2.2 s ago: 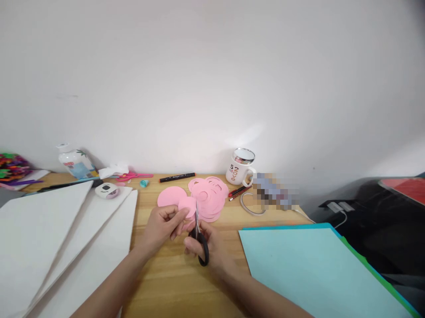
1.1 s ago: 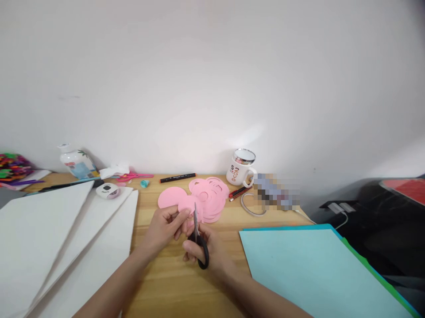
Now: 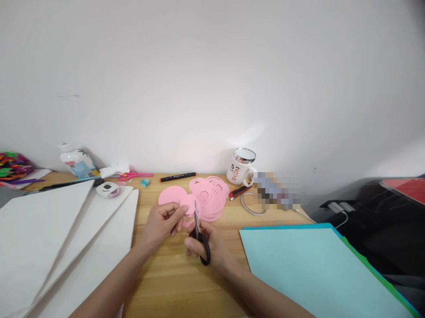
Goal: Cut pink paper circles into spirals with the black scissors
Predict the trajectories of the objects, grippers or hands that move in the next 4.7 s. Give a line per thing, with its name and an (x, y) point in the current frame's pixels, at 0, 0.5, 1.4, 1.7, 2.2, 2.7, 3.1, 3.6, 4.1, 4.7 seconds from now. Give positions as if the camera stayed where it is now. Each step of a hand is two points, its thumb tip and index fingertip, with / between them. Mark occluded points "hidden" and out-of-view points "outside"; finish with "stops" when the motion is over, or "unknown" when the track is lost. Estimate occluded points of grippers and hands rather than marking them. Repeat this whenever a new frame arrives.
black-handled scissors: (199, 233) (198, 236) (199, 233) (199, 233) (200, 233) (199, 234) (199, 233) (200, 233) (197, 237) (218, 214)
pink paper circle cut into a spiral: (189, 208) (188, 209) (188, 209) (188, 209) (190, 209) (189, 209) (190, 208) (190, 208) (189, 211) (187, 225)
left hand: (188, 208)/(178, 227) (190, 209)/(181, 230) (191, 212)/(180, 230) (190, 211)/(178, 229) (189, 210)/(180, 229) (193, 213)/(182, 230) (189, 209)/(181, 226) (188, 208)/(180, 226) (192, 213)/(185, 233) (183, 251)/(180, 248)
right hand: (184, 241)/(190, 235) (182, 245)/(189, 238) (183, 242)/(188, 236) (184, 241)/(190, 236) (184, 242)/(190, 237) (185, 244)/(189, 234) (183, 243)/(191, 236) (184, 244)/(189, 238) (184, 251)/(188, 237) (204, 214)/(209, 211)

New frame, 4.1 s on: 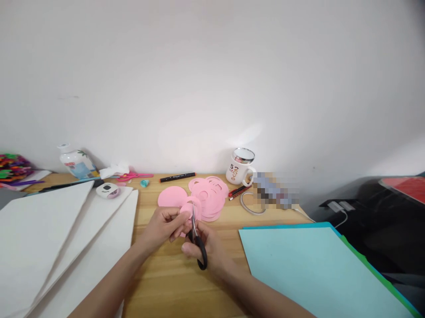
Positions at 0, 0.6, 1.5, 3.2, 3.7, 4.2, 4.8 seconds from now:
black-handled scissors: (196, 238) (217, 214) (181, 262) outside (210, 211) (216, 208) (216, 202)
pink paper circle cut into a spiral: (189, 211) (186, 225) (191, 235) hidden hidden hidden hidden
pink paper circle: hidden (170, 200) (172, 199) (173, 200) (173, 199) (175, 197) (188, 200)
left hand: (191, 213)/(184, 233) (183, 251)/(179, 248) (173, 211)/(172, 204) (173, 214)/(173, 203) (171, 211)/(172, 205) (172, 204)/(172, 204) (184, 205)/(184, 212)
right hand: (183, 251)/(187, 238) (203, 214)/(208, 211) (191, 256)/(188, 259) outside (207, 210)/(203, 212) (215, 211)/(208, 210) (199, 207)/(205, 198)

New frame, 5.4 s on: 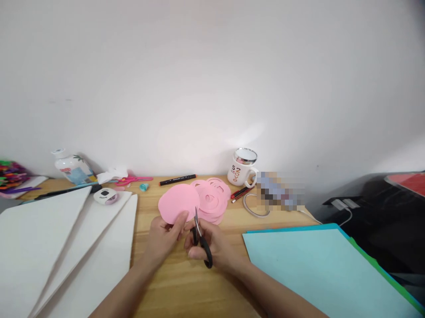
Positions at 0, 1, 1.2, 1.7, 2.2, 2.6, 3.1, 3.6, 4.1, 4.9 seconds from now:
pink paper circle: (181, 204) (178, 211) (181, 213) (181, 210) (183, 207) (181, 213) (181, 211) (183, 207) (181, 213) (182, 206)
left hand: (187, 215)/(180, 239) (190, 220)/(186, 234) (191, 222)/(189, 216) (193, 222)/(183, 238) (190, 218)/(176, 246) (196, 225)/(187, 234) (193, 223)/(185, 234) (190, 220)/(175, 243) (195, 224)/(191, 232) (188, 218)/(174, 244)
right hand: (189, 258)/(189, 236) (188, 253)/(195, 242) (189, 256)/(195, 239) (191, 251)/(196, 239) (189, 251)/(196, 243) stops

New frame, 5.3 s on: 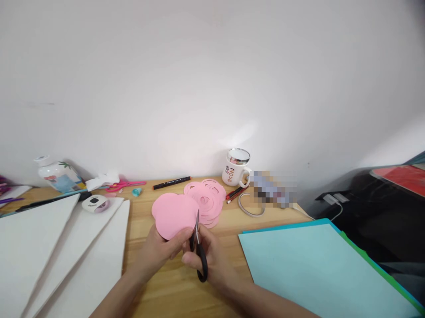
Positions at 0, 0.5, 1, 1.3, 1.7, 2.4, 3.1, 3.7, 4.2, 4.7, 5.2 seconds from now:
left hand: (188, 229)/(185, 234) (186, 227)/(178, 242) (187, 225)/(179, 242) (188, 228)/(182, 233) (187, 227)/(176, 243) (189, 230)/(181, 237) (181, 220)/(167, 247) (188, 228)/(185, 233) (187, 228)/(180, 239) (183, 221)/(168, 246) (188, 228)/(180, 234)

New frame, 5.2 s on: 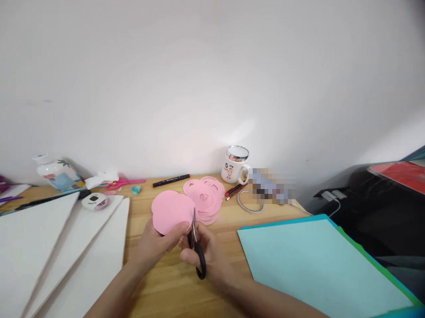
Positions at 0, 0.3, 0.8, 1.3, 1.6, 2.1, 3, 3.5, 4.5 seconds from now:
left hand: (187, 224)/(179, 230) (185, 224)/(176, 236) (182, 221)/(169, 241) (183, 218)/(172, 243) (185, 222)/(181, 237) (185, 225)/(181, 237) (182, 222)/(169, 245) stops
right hand: (178, 260)/(186, 241) (179, 255)/(187, 241) (181, 253)/(188, 242) (179, 254)/(186, 245) (178, 258)/(186, 242) (182, 257)/(187, 241) (182, 251)/(187, 242) (179, 255)/(185, 245) (181, 247)/(189, 228)

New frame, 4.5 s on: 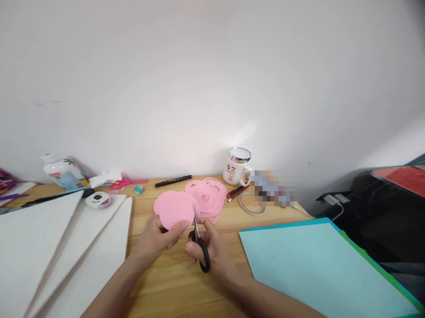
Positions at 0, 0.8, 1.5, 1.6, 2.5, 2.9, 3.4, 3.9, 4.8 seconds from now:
left hand: (187, 224)/(172, 242) (185, 215)/(172, 243) (188, 223)/(172, 246) (188, 223)/(172, 246) (186, 219)/(176, 237) (188, 221)/(174, 241) (187, 222)/(172, 238) (184, 219)/(172, 234) (189, 224)/(175, 241)

